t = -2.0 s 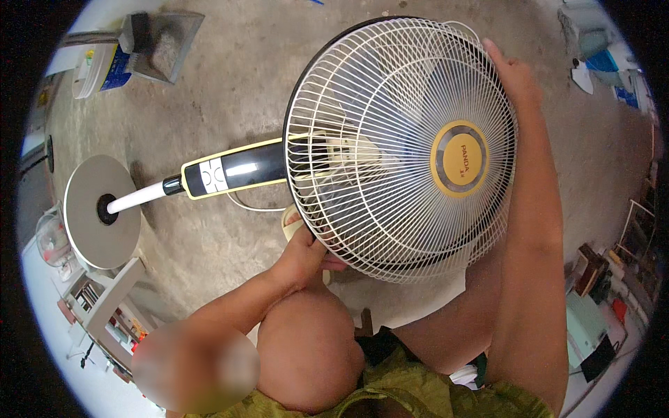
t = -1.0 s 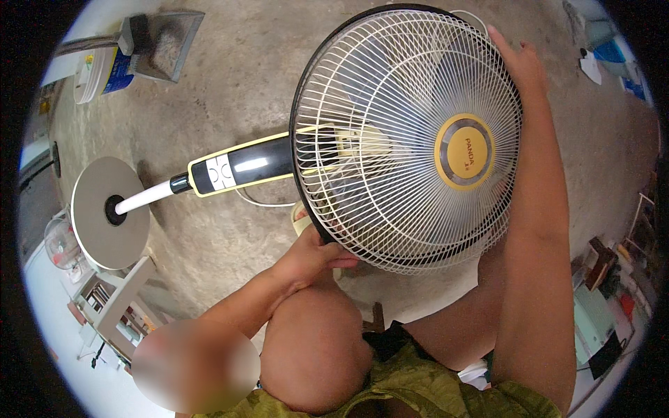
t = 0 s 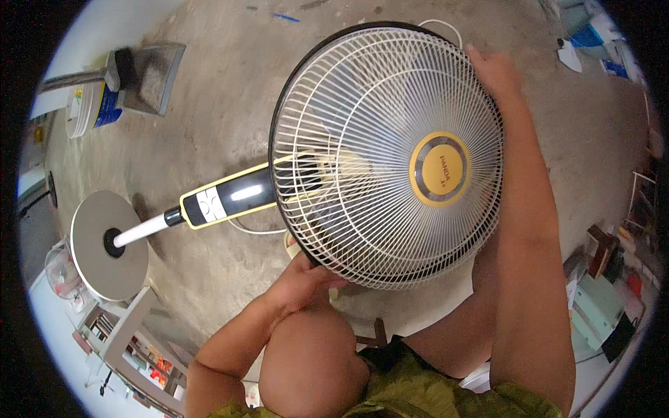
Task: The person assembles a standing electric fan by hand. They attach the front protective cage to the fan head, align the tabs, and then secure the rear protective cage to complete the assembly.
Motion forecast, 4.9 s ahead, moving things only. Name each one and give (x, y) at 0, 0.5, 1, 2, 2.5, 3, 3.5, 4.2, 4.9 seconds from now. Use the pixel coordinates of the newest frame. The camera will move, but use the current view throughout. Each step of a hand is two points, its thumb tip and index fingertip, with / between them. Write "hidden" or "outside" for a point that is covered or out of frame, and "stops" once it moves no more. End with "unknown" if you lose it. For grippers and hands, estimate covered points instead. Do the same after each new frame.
black plastic fan cage rim ring: (322, 45) (329, 41) (323, 43) (333, 37) (394, 25) (391, 26) (334, 39) (326, 44) (391, 24)
left hand: (339, 268)/(342, 245) (336, 270)/(340, 244) (340, 270)/(344, 246) (339, 271)/(343, 246) (320, 266)/(328, 249) (319, 269)/(328, 253) (337, 270)/(340, 249) (337, 269)/(342, 248) (328, 259)/(336, 243)
right hand: (468, 49)/(480, 64) (471, 54)/(476, 68) (466, 49)/(481, 62) (481, 68)/(484, 63) (503, 175)/(501, 171) (507, 151)/(497, 147) (507, 131)/(494, 132) (511, 128)/(494, 125) (497, 181)/(502, 174)

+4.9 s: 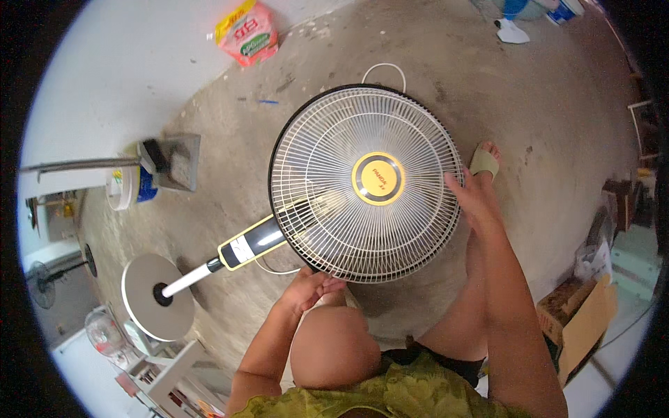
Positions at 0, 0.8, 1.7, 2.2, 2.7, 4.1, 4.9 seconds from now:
black plastic fan cage rim ring: (324, 93) (326, 90) (310, 93) (310, 98) (311, 100) (310, 105) (316, 98)
left hand: (329, 273)/(335, 261) (329, 276)/(322, 253) (293, 253)/(311, 252) (281, 243)/(287, 233) (272, 214)/(273, 203) (272, 174)/(276, 165) (269, 176)/(274, 167)
right hand: (449, 174)/(462, 169) (444, 175)/(457, 170) (455, 169)/(462, 174) (456, 167)/(469, 166) (455, 167)/(463, 168) (463, 168)/(468, 164) (455, 167)/(465, 164)

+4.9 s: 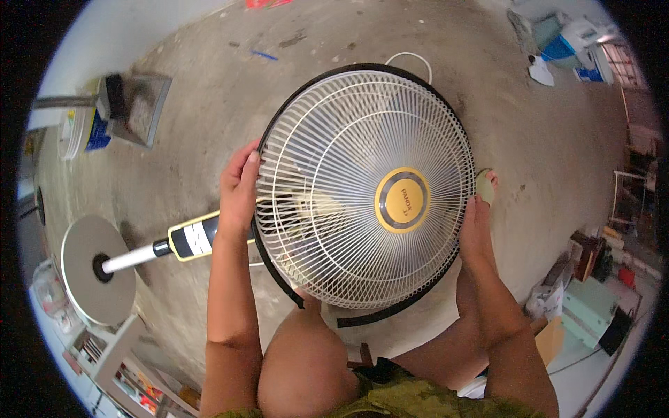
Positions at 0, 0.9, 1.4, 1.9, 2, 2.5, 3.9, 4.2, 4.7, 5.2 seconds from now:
black plastic fan cage rim ring: (345, 68) (369, 67) (380, 67) (397, 71) (401, 70) (403, 73) (392, 70) stops
right hand: (471, 199)/(477, 196) (480, 200)/(476, 189) (484, 198)/(479, 187) (476, 199)/(462, 205) (476, 197)/(457, 207) (470, 200)/(452, 207) (475, 207)/(459, 206) (476, 207)/(465, 204) (472, 213)/(461, 208) (470, 216)/(476, 204)

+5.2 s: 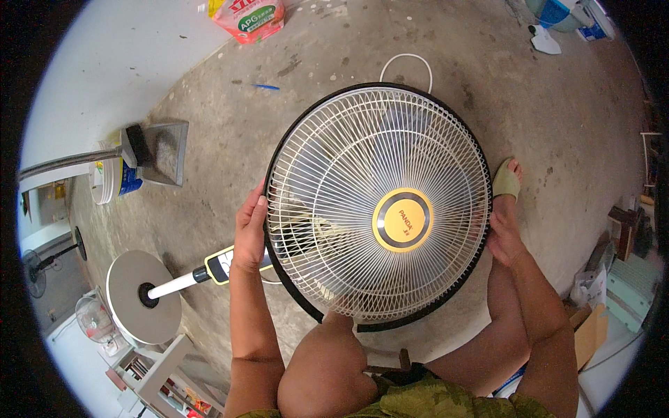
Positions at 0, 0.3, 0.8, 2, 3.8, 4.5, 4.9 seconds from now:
black plastic fan cage rim ring: (379, 84) (378, 84) (380, 84) (405, 84) (410, 88) (420, 90) (423, 93)
left hand: (264, 199)/(270, 181) (265, 199)/(270, 182) (262, 201)/(269, 181) (262, 202)/(259, 172) (258, 203)/(258, 173) (257, 198)/(258, 167) (250, 203)/(251, 170)
right hand: (491, 216)/(498, 202) (491, 217)/(490, 207) (490, 213)/(483, 208) (476, 224)/(483, 196) (478, 224)/(476, 203) (467, 219)/(468, 203) (472, 220)/(470, 200)

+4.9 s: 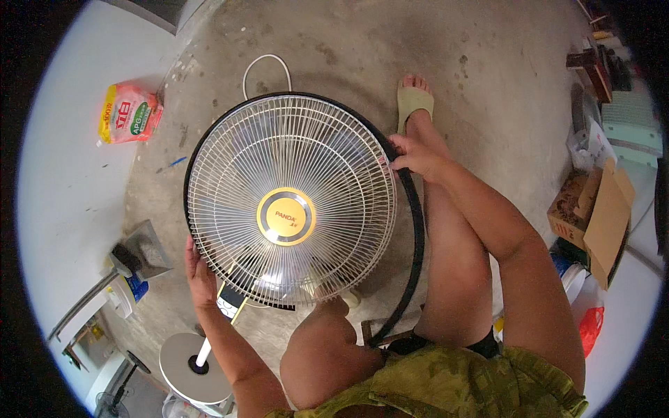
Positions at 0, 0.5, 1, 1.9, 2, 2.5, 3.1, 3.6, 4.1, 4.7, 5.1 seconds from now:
black plastic fan cage rim ring: (267, 95) (254, 98) (236, 107) (239, 106) (238, 105) (233, 109) stops
right hand: (386, 168)/(379, 149) (392, 159)/(388, 141) (398, 156)/(395, 137) (403, 156)/(402, 133) (403, 156)/(404, 132) (397, 155)/(396, 130) (402, 156)/(397, 134) (401, 157)/(399, 133) (399, 156)/(396, 135) (401, 157)/(398, 134) (397, 155)/(391, 139)

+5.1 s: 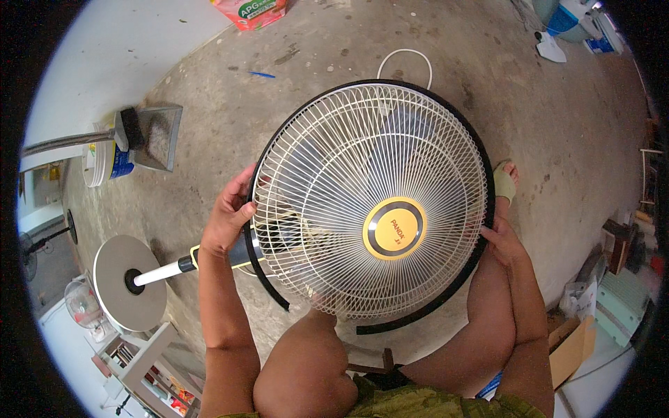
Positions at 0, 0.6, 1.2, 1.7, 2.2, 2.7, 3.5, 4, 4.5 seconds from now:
black plastic fan cage rim ring: (393, 82) (394, 82) (384, 80) (381, 80) (376, 81) (403, 84) (419, 90) stops
left hand: (258, 206)/(257, 165) (255, 204)/(256, 170) (258, 202)/(258, 170) (261, 201)/(259, 170) (263, 201)/(259, 169) (255, 204)/(251, 177) (246, 200)/(247, 176) (245, 202)/(245, 176) (250, 202)/(247, 175)

